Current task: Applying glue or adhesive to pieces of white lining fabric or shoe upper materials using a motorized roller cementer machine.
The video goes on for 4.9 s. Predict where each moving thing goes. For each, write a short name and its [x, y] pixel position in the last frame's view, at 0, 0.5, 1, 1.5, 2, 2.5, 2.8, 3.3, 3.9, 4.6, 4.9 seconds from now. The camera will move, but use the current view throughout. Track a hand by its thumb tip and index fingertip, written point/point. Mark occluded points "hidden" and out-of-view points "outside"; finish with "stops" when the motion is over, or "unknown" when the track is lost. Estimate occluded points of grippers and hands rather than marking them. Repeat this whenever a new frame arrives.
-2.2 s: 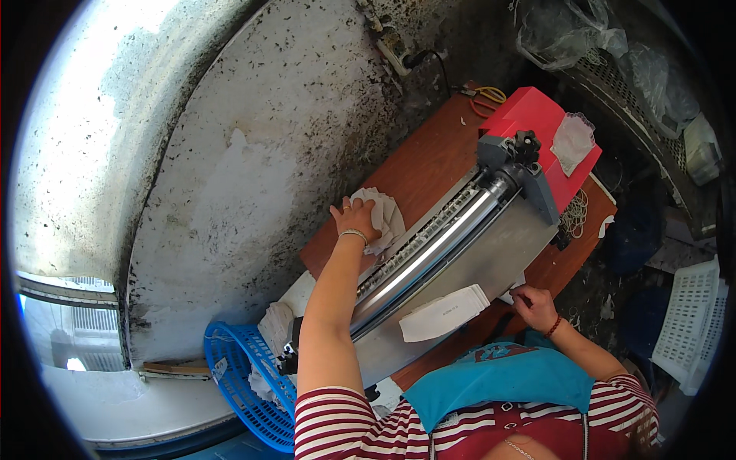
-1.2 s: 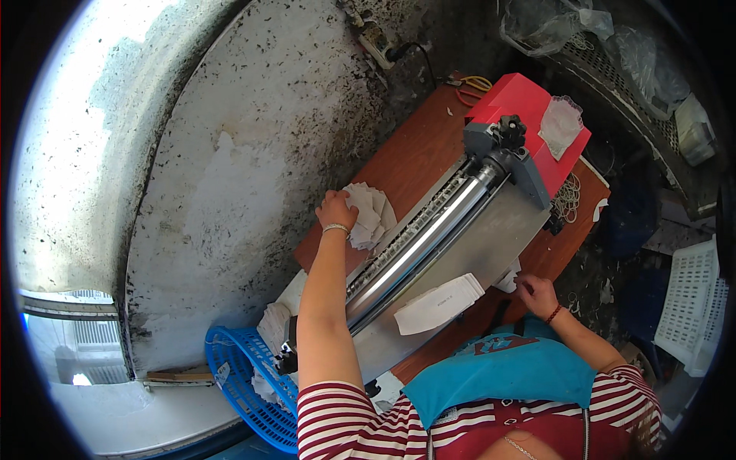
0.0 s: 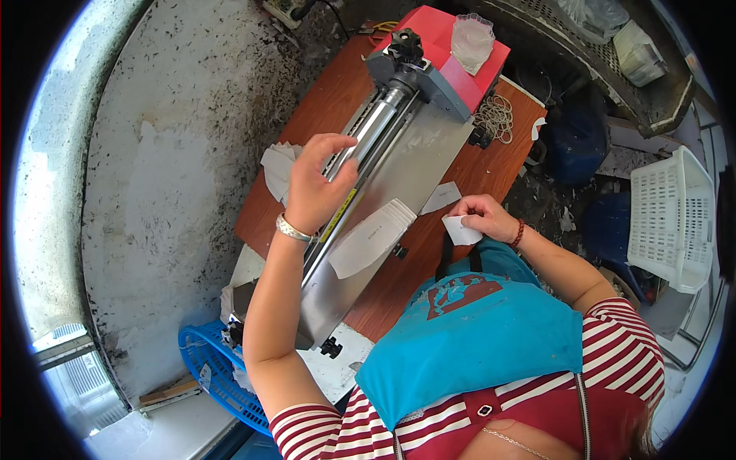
white lining fabric piece: [461, 230] [444, 217] [397, 186] [405, 180] [388, 180] [375, 176] [374, 173] [371, 171] [341, 140] [360, 148] [369, 150]
left hand: [353, 167]/[354, 143] [426, 210]/[425, 214] [372, 195]/[368, 184] [343, 171]/[334, 152] [375, 124]/[365, 124] [348, 132]/[351, 146] [342, 140]/[347, 151] [344, 142]/[348, 145] [326, 139]/[324, 140] [340, 148]/[336, 143] [342, 159]/[339, 155]
right hand: [461, 221]/[464, 220] [468, 193]/[457, 193] [410, 170]/[411, 157] [431, 165]/[428, 157] [407, 187]/[401, 181] [394, 180]/[389, 176] [397, 182]/[393, 176] [395, 179]/[390, 174] [406, 187]/[399, 181] [371, 127]/[373, 135] [378, 125]/[379, 133]

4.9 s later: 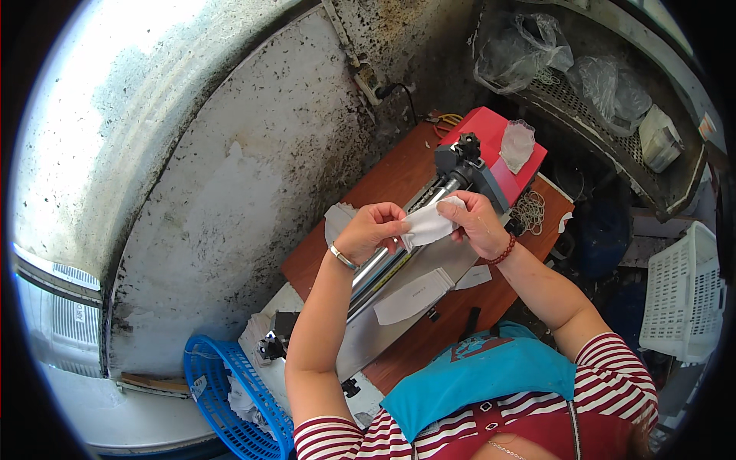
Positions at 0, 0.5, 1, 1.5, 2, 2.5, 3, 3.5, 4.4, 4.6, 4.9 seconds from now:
white lining fabric piece: [430, 223] [432, 223] [436, 218] [437, 252] [438, 248] [438, 251] [441, 261] [449, 270] [451, 273] [450, 274] [444, 275]
left hand: [408, 226]/[405, 223] [406, 229]/[402, 224] [410, 231]/[406, 226] [427, 233]/[422, 215] [426, 236]/[426, 231] [420, 238]/[424, 235] [413, 248]/[420, 246] [429, 262]/[429, 253] [439, 261]/[438, 257] [433, 258]/[439, 258] [418, 250]/[438, 256]
right hand: [441, 205]/[439, 211] [447, 202]/[445, 210] [444, 219]/[444, 212] [449, 289]/[441, 268] [447, 239]/[445, 235] [446, 245]/[444, 245] [448, 252]/[447, 254] [452, 257]/[451, 261] [457, 266]/[455, 268] [457, 263]/[454, 268] [453, 258]/[451, 267]

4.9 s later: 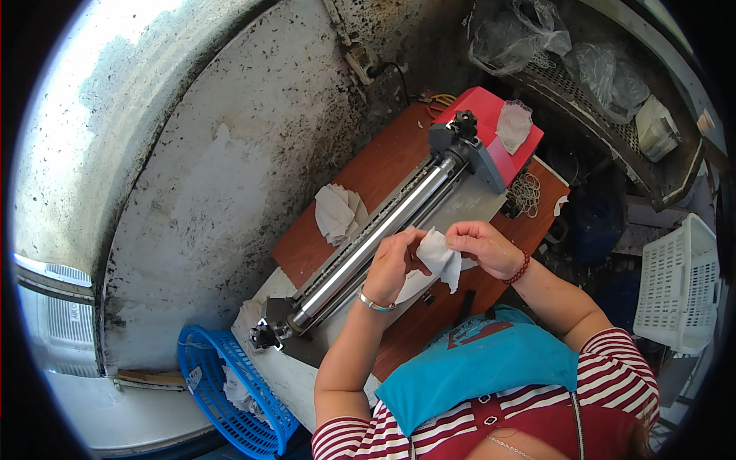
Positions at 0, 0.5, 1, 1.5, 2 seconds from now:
white lining fabric piece: [440, 256] [441, 248] [448, 245] [467, 241] [460, 242]
left hand: [413, 230]/[434, 236] [424, 242]/[429, 242] [416, 247]/[421, 250] [389, 247]/[395, 243] [426, 242]/[433, 245]
right hand: [450, 239]/[447, 249] [454, 237]/[445, 242] [449, 235]/[443, 238] [464, 232]/[457, 234] [462, 232]/[455, 235]

